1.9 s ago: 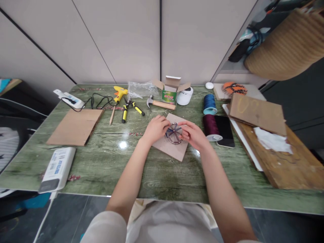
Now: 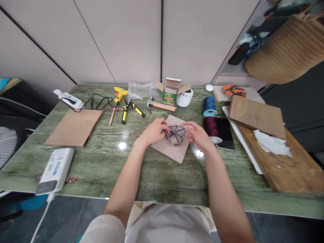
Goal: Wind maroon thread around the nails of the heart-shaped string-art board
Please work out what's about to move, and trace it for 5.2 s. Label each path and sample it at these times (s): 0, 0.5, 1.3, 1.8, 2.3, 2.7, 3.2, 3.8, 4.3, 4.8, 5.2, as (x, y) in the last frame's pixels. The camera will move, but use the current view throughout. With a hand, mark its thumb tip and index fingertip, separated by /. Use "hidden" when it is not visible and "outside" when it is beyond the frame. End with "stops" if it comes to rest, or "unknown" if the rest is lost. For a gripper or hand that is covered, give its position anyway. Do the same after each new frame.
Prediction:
left hand: (163, 132)/(170, 134) (164, 133)/(168, 137) (170, 133)/(176, 134) (170, 132)/(175, 132) (170, 133)/(174, 133) (170, 133)/(174, 133) (171, 132)/(176, 129) (173, 132)/(177, 130) (171, 126)/(174, 121) (166, 123)/(169, 121) (165, 123)/(168, 121)
right hand: (185, 127)/(183, 125) (184, 129)/(181, 127) (179, 131)/(176, 129) (181, 132)/(176, 129) (181, 131)/(177, 129) (189, 126)/(186, 125) (185, 136)/(184, 135) (189, 135)/(183, 135) (189, 133)/(185, 133) (189, 135)/(187, 134) (191, 135)/(190, 137)

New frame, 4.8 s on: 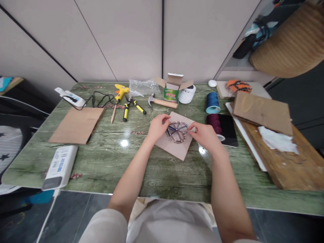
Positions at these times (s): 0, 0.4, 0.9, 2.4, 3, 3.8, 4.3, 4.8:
left hand: (168, 120)/(171, 118) (167, 120)/(170, 118) (173, 123)/(175, 121) (171, 119)/(174, 118) (170, 122)/(174, 121) (171, 126)/(173, 126) (179, 131)/(180, 131) (181, 129)/(179, 129)
right hand: (191, 132)/(189, 131) (193, 132)/(192, 134) (191, 127)/(192, 130) (182, 123)/(182, 119) (191, 119)/(187, 117) (186, 123)/(180, 122) (196, 120)/(188, 117) (196, 119)/(190, 116)

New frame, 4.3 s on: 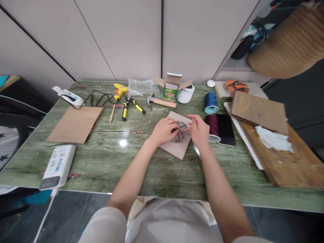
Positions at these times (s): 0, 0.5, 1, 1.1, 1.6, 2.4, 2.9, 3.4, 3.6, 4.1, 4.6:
heart string-art board: (175, 138) (175, 138) (175, 138) (175, 138) (173, 137) (173, 138) (169, 141) stops
left hand: (178, 130)/(179, 130) (179, 129)/(178, 129) (178, 126)/(179, 126) (177, 125)/(178, 125) (172, 119)/(173, 120) (167, 119)/(168, 120) (163, 121)/(164, 122) (162, 118)/(163, 120) (161, 116)/(160, 118) (158, 116)/(159, 117) (158, 114)/(156, 116)
right hand: (194, 119)/(187, 116) (195, 119)/(189, 116) (193, 118)/(188, 116) (193, 118)/(189, 115) (178, 124)/(177, 118) (189, 121)/(189, 115) (184, 122)/(181, 120) (172, 116)/(171, 117) (167, 115)/(166, 115) (149, 107)/(149, 107) (120, 112)/(134, 103)

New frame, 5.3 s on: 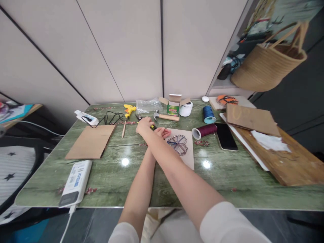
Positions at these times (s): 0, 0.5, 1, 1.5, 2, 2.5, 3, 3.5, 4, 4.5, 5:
yellow and black shears: (145, 124) (158, 112) (188, 124) (184, 125) (183, 125) (191, 122) (179, 120) (173, 121) stops
left hand: (164, 127)/(164, 128) (165, 127)/(164, 128) (165, 126)/(165, 128) (165, 125)/(166, 126) (164, 125)/(165, 127) (163, 127)/(163, 127) (159, 130)/(161, 128) (165, 136)/(165, 137) (171, 140)/(170, 140) (169, 139)/(170, 140) (166, 136)/(167, 139)
right hand: (139, 129)/(144, 121) (155, 119)/(158, 117) (188, 129)/(193, 129) (185, 128)/(189, 128) (186, 129)/(189, 128) (195, 127)/(195, 123) (186, 127)/(180, 117) (178, 128)/(172, 116) (178, 129)/(172, 117) (181, 147)/(179, 146) (183, 132)/(180, 131)

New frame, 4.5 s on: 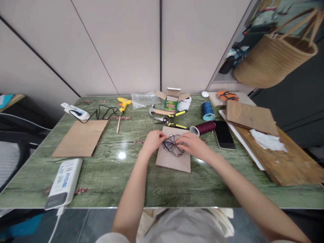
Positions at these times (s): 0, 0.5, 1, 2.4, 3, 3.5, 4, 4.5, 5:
left hand: (166, 137)/(167, 138) (163, 134)/(164, 137) (160, 135)/(160, 138) (174, 134)/(176, 137) (166, 136)/(166, 139) (169, 144)/(169, 146) (178, 152)/(178, 153) (175, 147)/(177, 153) (169, 137)/(170, 140)
right hand: (178, 147)/(176, 145) (182, 131)/(178, 130) (177, 132)/(174, 132) (183, 131)/(179, 130) (184, 131)/(181, 130) (179, 134)/(176, 133) (178, 136)/(174, 136) (174, 142)/(169, 140) (172, 138)/(172, 139)

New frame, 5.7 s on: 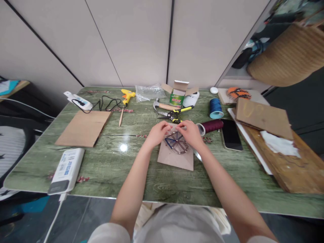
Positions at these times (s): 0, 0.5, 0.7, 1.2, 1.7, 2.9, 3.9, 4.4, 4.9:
left hand: (170, 127)/(171, 130) (163, 121)/(163, 123) (162, 121)/(161, 122) (156, 121)/(155, 121) (156, 126)/(156, 129) (164, 121)/(165, 124) (162, 130)/(161, 134) (169, 133)/(169, 137) (163, 125)/(164, 128)
right hand: (177, 128)/(177, 129) (167, 127)/(167, 128) (167, 127)/(167, 128) (161, 125)/(161, 125) (160, 128)/(160, 129) (170, 130)/(169, 130) (164, 131)/(163, 133) (170, 137)/(171, 139) (174, 131)/(174, 132)

